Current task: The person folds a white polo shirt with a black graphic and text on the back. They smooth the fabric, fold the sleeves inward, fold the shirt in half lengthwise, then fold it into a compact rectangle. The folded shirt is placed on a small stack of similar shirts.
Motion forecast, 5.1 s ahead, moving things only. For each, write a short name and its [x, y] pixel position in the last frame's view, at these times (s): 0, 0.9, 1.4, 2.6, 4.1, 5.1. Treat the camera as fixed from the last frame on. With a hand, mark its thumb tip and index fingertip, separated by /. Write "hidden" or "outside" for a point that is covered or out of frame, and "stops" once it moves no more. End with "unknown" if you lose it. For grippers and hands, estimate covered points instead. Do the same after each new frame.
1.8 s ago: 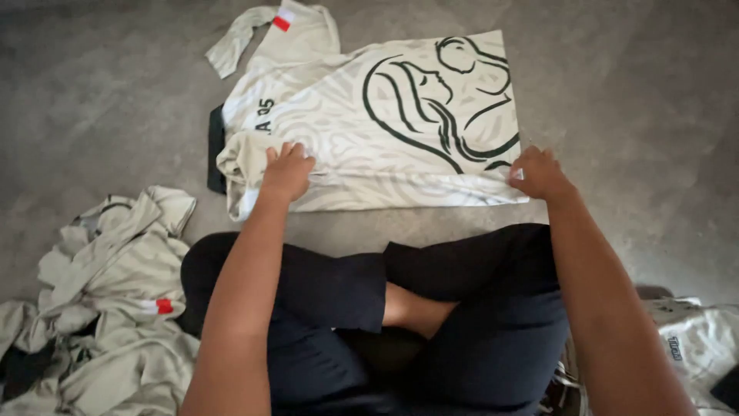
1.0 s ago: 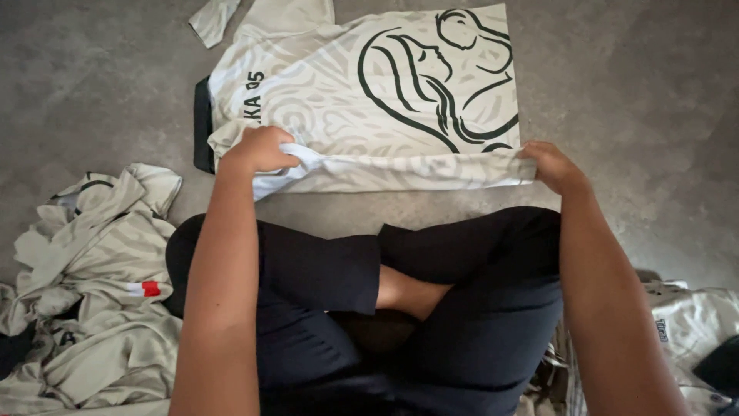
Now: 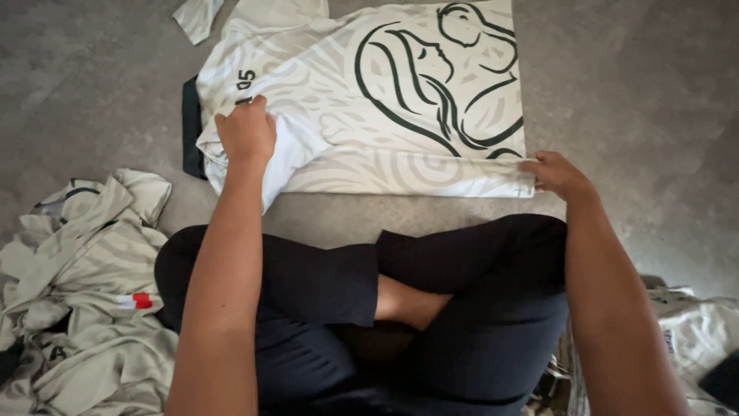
left hand: [266, 115]/[264, 109] [225, 162]/[218, 160] [254, 122]/[229, 103] [229, 179]/[223, 167] [317, 141]/[321, 147] [350, 183]/[337, 180]
right hand: [517, 163]/[523, 162] [517, 168]/[522, 166] [513, 166]/[518, 164] [535, 183]/[530, 177] [524, 158]/[530, 150] [502, 141]/[514, 193]

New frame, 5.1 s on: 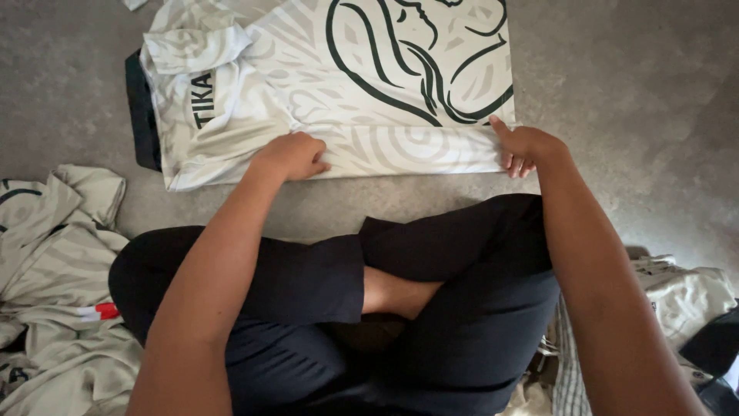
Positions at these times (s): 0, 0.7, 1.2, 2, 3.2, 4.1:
left hand: [326, 169]/[312, 166] [217, 109]/[214, 112] [239, 118]/[242, 123] [248, 112]/[230, 104] [214, 104]/[217, 97] [273, 115]/[275, 103]
right hand: [489, 115]/[502, 170] [379, 97]/[403, 99] [218, 64]/[212, 45] [386, 70]/[385, 87] [427, 99]/[436, 85] [409, 118]/[412, 105]

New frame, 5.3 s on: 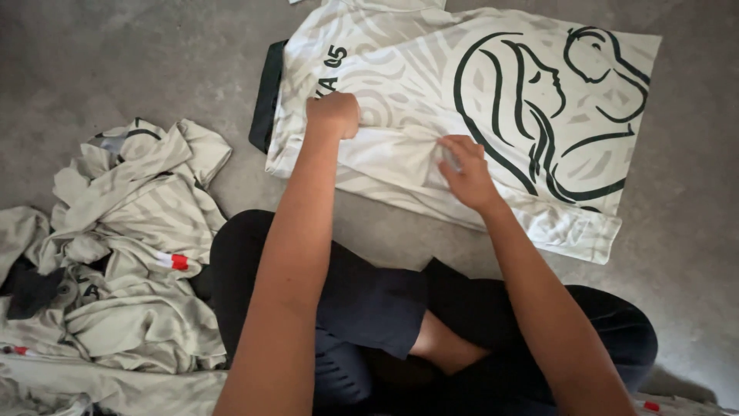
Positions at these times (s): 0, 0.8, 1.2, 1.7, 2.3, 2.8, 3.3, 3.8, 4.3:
left hand: [345, 125]/[348, 123] [387, 183]/[385, 172] [397, 194]/[399, 184] [409, 218]/[404, 216] [409, 183]/[411, 166] [403, 202]/[397, 190] [412, 226]/[407, 217] [410, 228]/[402, 221] [387, 177]/[377, 172]
right hand: [441, 162]/[436, 143] [568, 199]/[571, 208] [573, 233]/[577, 237] [574, 217]/[584, 217] [590, 225]/[614, 221] [607, 229]/[620, 217] [565, 231]/[558, 230] [548, 236]/[547, 248] [563, 235]/[560, 243]

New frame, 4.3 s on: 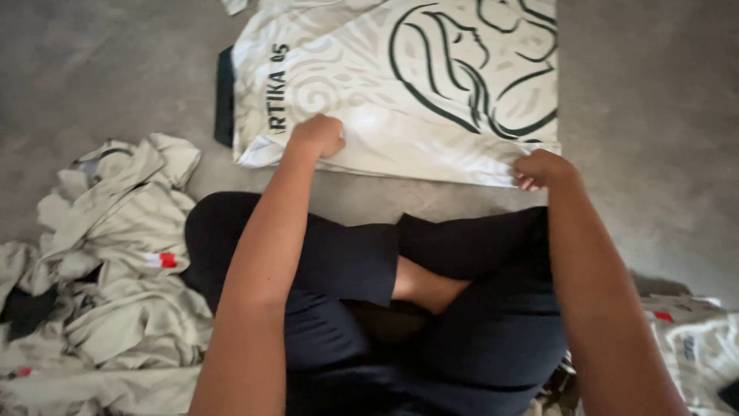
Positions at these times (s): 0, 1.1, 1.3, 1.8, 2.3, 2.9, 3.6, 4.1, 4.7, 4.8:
left hand: [343, 144]/[335, 143] [259, 154]/[261, 150] [294, 148]/[281, 145] [267, 140]/[268, 141] [315, 139]/[311, 133] [352, 164]/[354, 122] [351, 164]/[354, 121] [342, 144]/[331, 142] [335, 159]/[318, 155] [336, 156]/[320, 154]
right hand: [516, 170]/[516, 179] [513, 171]/[516, 183] [512, 170]/[516, 181] [514, 170]/[515, 179] [457, 148]/[472, 145] [345, 158]/[355, 120] [507, 179]/[517, 144] [492, 143]/[496, 146] [518, 140]/[536, 160] [488, 146]/[487, 158]

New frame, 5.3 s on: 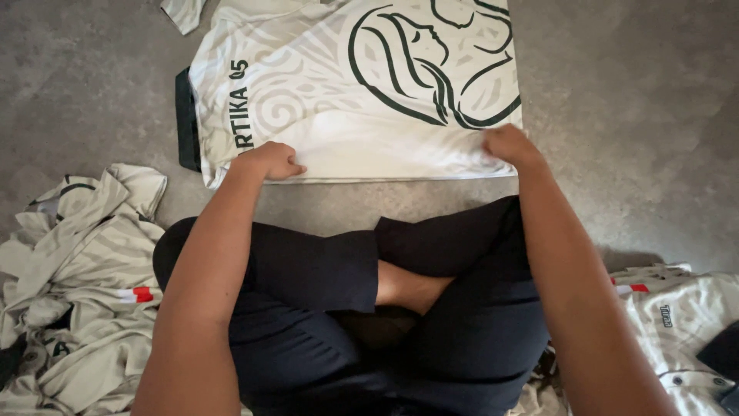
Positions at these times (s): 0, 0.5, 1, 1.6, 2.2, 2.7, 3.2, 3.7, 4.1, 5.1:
white polo shirt with black graphic and text: [349, 83] [350, 83] [353, 86] [353, 92] [358, 105] [358, 107] stops
left hand: [305, 170]/[291, 170] [304, 167]/[292, 167] [293, 192]/[290, 171] [288, 179]/[291, 177] [294, 199]/[297, 196] [304, 203]/[295, 199] [305, 207]/[296, 204] [289, 147]/[274, 143] [278, 127]/[261, 105] [270, 114]/[244, 96]
right hand: [484, 134]/[485, 152] [480, 121]/[475, 138] [453, 167]/[451, 159] [450, 179]/[449, 172] [456, 195]/[455, 185] [450, 203]/[456, 195] [450, 206]/[455, 197] [466, 135]/[476, 135] [470, 115]/[484, 101] [481, 97]/[502, 90]

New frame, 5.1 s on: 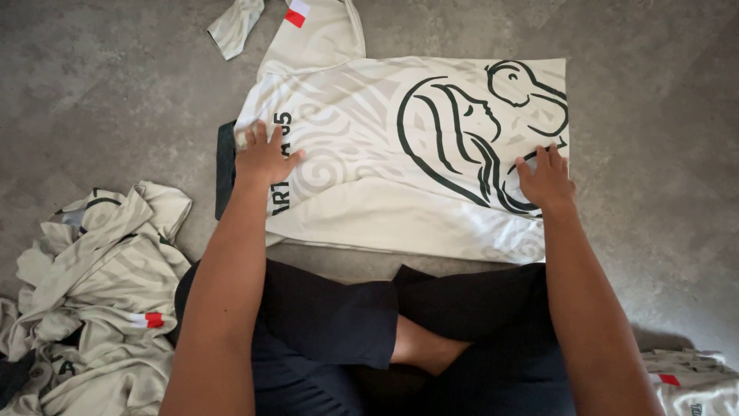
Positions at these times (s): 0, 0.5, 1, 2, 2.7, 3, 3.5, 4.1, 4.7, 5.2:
white polo shirt with black graphic and text: [396, 155] [396, 155] [396, 150] [399, 154] [393, 183] [393, 185] [391, 180] [388, 180] [390, 177] [397, 178]
left hand: [302, 153]/[277, 130] [297, 139]/[279, 123] [301, 98]/[310, 83] [307, 48]/[318, 58] [306, 156]/[308, 158] [329, 181]/[314, 170] [297, 146]/[278, 142] [289, 132]/[273, 133] [292, 133]/[273, 132] [322, 167]/[315, 149]
right hand: [519, 158]/[540, 149] [528, 150]/[541, 148] [541, 107]/[550, 106] [553, 107]/[573, 96] [538, 186]/[552, 178] [531, 189]/[542, 185] [546, 161]/[559, 168] [548, 140]/[560, 143] [559, 131]/[575, 122] [546, 149]/[579, 133]

